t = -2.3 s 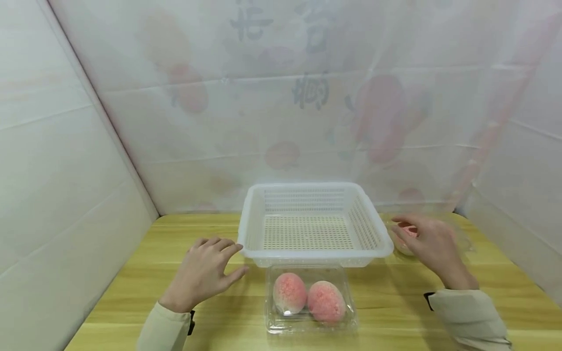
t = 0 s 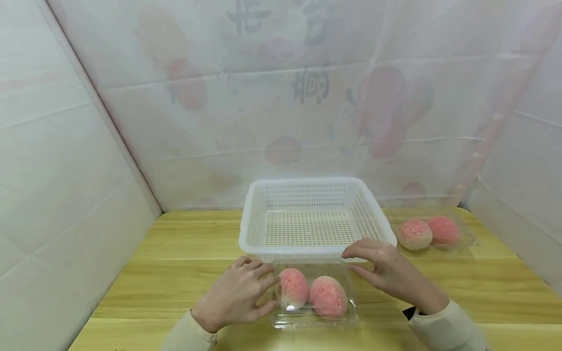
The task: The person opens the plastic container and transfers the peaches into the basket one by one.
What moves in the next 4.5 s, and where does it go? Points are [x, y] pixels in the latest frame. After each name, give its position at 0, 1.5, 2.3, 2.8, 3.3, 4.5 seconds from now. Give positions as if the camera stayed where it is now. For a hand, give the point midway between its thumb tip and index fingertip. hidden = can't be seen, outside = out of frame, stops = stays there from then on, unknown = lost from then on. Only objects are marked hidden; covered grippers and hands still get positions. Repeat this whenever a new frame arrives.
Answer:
left hand: [287, 296] [302, 309] [304, 309] [305, 310] [306, 308] [305, 304]
right hand: [355, 265] [339, 311] [336, 308] [337, 306] [336, 307] [333, 301]

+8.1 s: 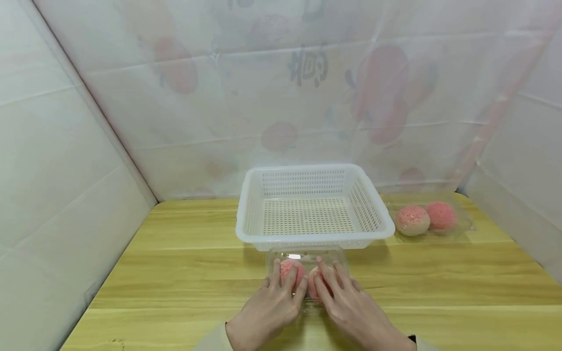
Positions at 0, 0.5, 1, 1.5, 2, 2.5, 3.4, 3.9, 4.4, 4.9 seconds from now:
left hand: [306, 288] [308, 290] [307, 290] [304, 287] [302, 283] [302, 276] [292, 258] [290, 252] [287, 250] [286, 246]
right hand: [330, 286] [330, 286] [330, 285] [332, 284] [334, 274] [335, 266] [339, 249] [347, 253] [348, 245] [349, 243]

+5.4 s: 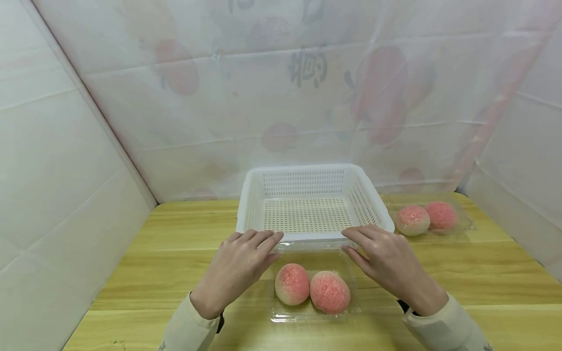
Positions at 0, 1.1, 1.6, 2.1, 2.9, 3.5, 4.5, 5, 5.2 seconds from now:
pink peach: [330, 292] [330, 292] [330, 292] [330, 292] [329, 293] [329, 292] [327, 285] [333, 281] [334, 281]
left hand: [289, 248] [291, 292] [290, 296] [287, 296] stops
right hand: [351, 244] [368, 265] [349, 278] [337, 282] [329, 293] [327, 294] [325, 286] [329, 280] [330, 280]

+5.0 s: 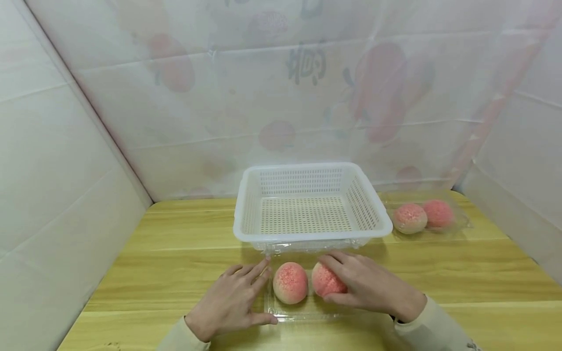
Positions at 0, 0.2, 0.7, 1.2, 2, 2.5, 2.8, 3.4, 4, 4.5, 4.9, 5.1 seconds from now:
pink peach: [330, 280] [332, 280] [338, 278] [345, 282] [361, 282] [368, 277] [372, 274] [380, 260] [380, 250] [376, 238] [373, 227] [370, 223]
right hand: [327, 279] [328, 278] [332, 276] [341, 282] [357, 283] [364, 278] [368, 273] [378, 261] [379, 247] [377, 240] [373, 228] [370, 224]

